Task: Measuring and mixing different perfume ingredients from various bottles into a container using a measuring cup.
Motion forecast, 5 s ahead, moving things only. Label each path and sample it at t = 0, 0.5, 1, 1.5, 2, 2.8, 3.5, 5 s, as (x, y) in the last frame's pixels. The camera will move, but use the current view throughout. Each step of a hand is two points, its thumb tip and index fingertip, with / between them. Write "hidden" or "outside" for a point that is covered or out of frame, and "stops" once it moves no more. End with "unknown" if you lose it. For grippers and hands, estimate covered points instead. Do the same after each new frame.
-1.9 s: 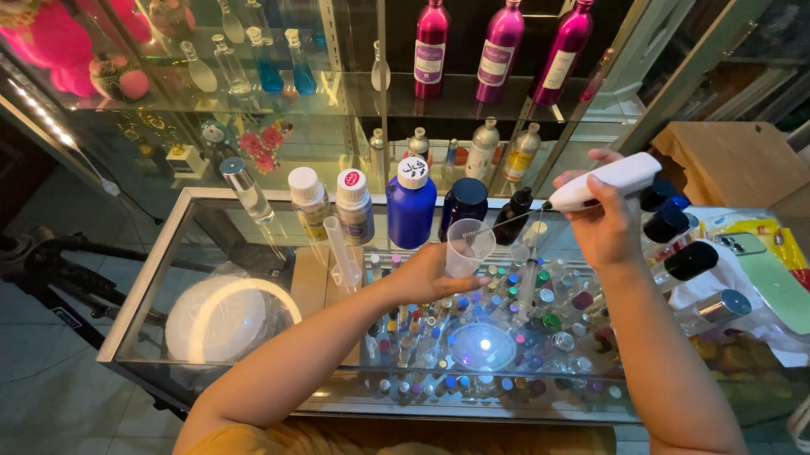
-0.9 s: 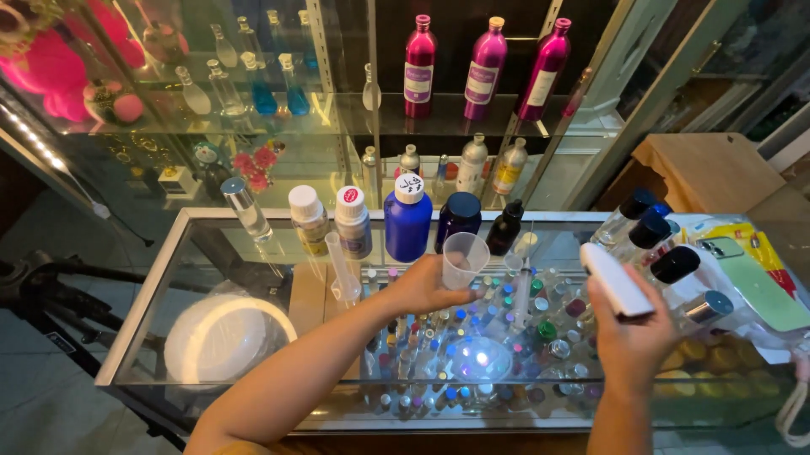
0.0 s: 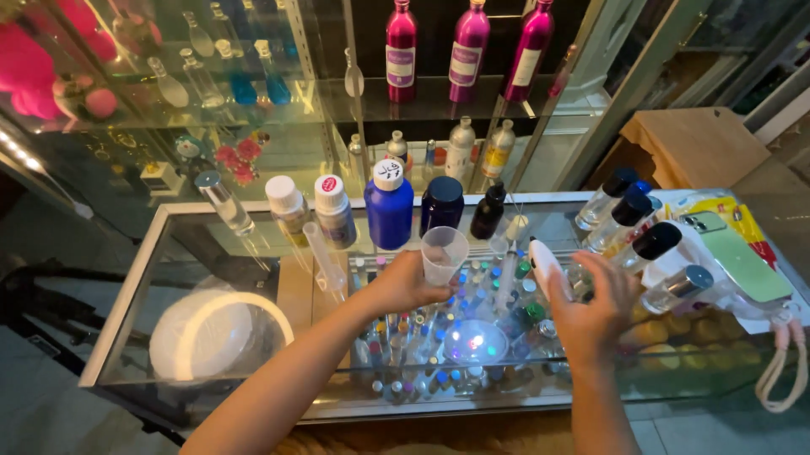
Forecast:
clear plastic measuring cup: (442, 255) (361, 321) (264, 265) stops
small clear glass perfume bottle: (624, 262) (624, 262) (601, 276) (510, 262) (450, 273) (445, 256) stops
black perfume bottle cap: (651, 245) (651, 245) (636, 254) (536, 247) (455, 244) (452, 237) (452, 244) (479, 229)
left hand: (452, 299)/(453, 280) (382, 358)/(378, 323) (297, 291)/(282, 270) (324, 353)/(268, 334) (467, 288)/(454, 243) (471, 263)/(469, 247) (467, 269)/(466, 250) (464, 281)/(457, 279)
right hand: (557, 270)/(577, 259) (633, 241)/(672, 222) (611, 263)/(647, 232) (517, 278)/(527, 227) (443, 266)/(445, 224) (450, 259)/(481, 213) (448, 267)/(459, 219) (476, 248)/(487, 194)

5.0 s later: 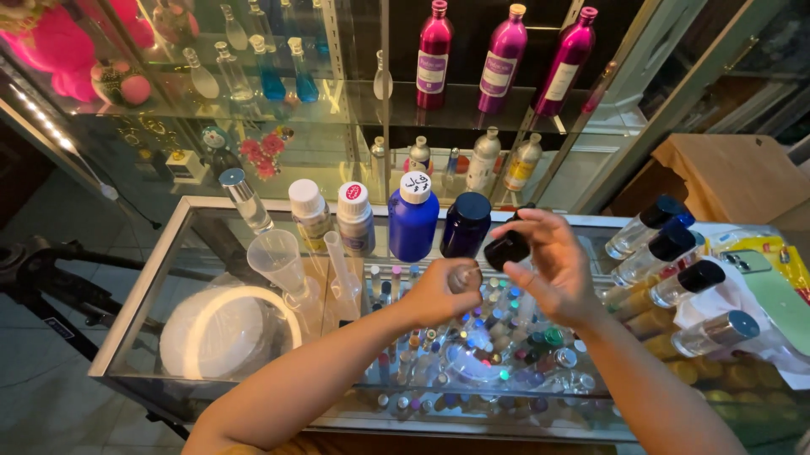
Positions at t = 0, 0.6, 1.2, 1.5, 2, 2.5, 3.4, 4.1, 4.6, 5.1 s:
clear plastic measuring cup: (278, 262) (278, 262) (278, 262) (278, 262) (278, 262) (278, 262) (278, 262) (278, 262) (278, 262) (235, 256)
black perfume bottle cap: (506, 250) (532, 233) (522, 259) (502, 281) (492, 298) stops
small clear plastic funnel: hidden (520, 269) (520, 269) (520, 269) (520, 269) (520, 269) (486, 261) (461, 260) (475, 250) (474, 248)
left hand: (482, 300)/(476, 298) (478, 288)/(476, 278) (481, 287)/(469, 279) (481, 283)/(469, 275) (488, 281)/(472, 263) (493, 285)/(483, 249) (496, 276)/(481, 235) (485, 264)/(475, 234) (484, 260)/(468, 225) (482, 256)/(470, 222)
right hand: (501, 268)/(517, 213) (521, 240)/(531, 214) (516, 268)/(523, 248) (499, 299)/(503, 272) (523, 258)/(530, 252) (526, 262)/(527, 261) (507, 250)/(507, 250) (451, 252)/(458, 246) (252, 285)/(264, 206) (218, 280)/(237, 215)

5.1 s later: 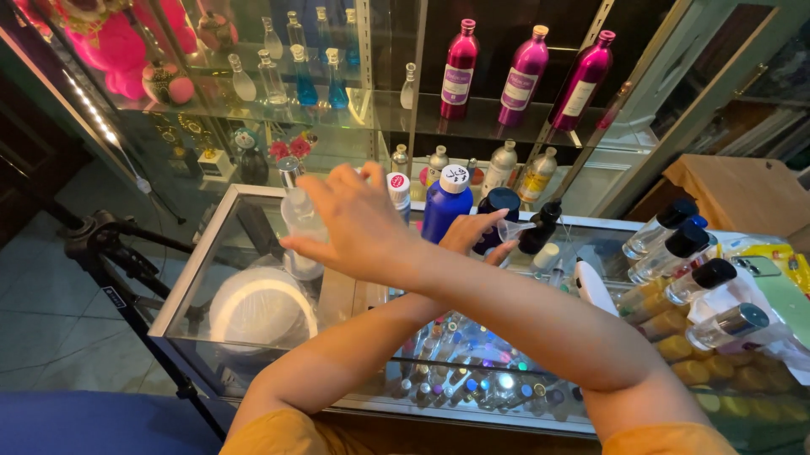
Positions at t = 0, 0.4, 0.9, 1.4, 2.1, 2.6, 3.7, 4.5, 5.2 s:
clear plastic measuring cup: (305, 222) (562, 70) (633, 187) (594, 204) (558, 210) (567, 213) (554, 213) stops
small clear glass perfume bottle: hidden hidden (487, 273) (487, 269) (495, 267) (493, 263) (495, 260) stops
left hand: (514, 242)/(505, 209) (500, 234)/(499, 207) (505, 232)/(506, 214) (511, 237)/(505, 219) (512, 241)/(509, 228) (510, 242)/(498, 237) stops
right hand: (289, 243)/(306, 188) (553, 80)/outside (595, 183)/(648, 152) (563, 205)/(619, 176) (529, 217)/(571, 188) (535, 218)/(586, 191) (534, 213)/(567, 198) (530, 214)/(560, 200) (528, 213)/(556, 202)

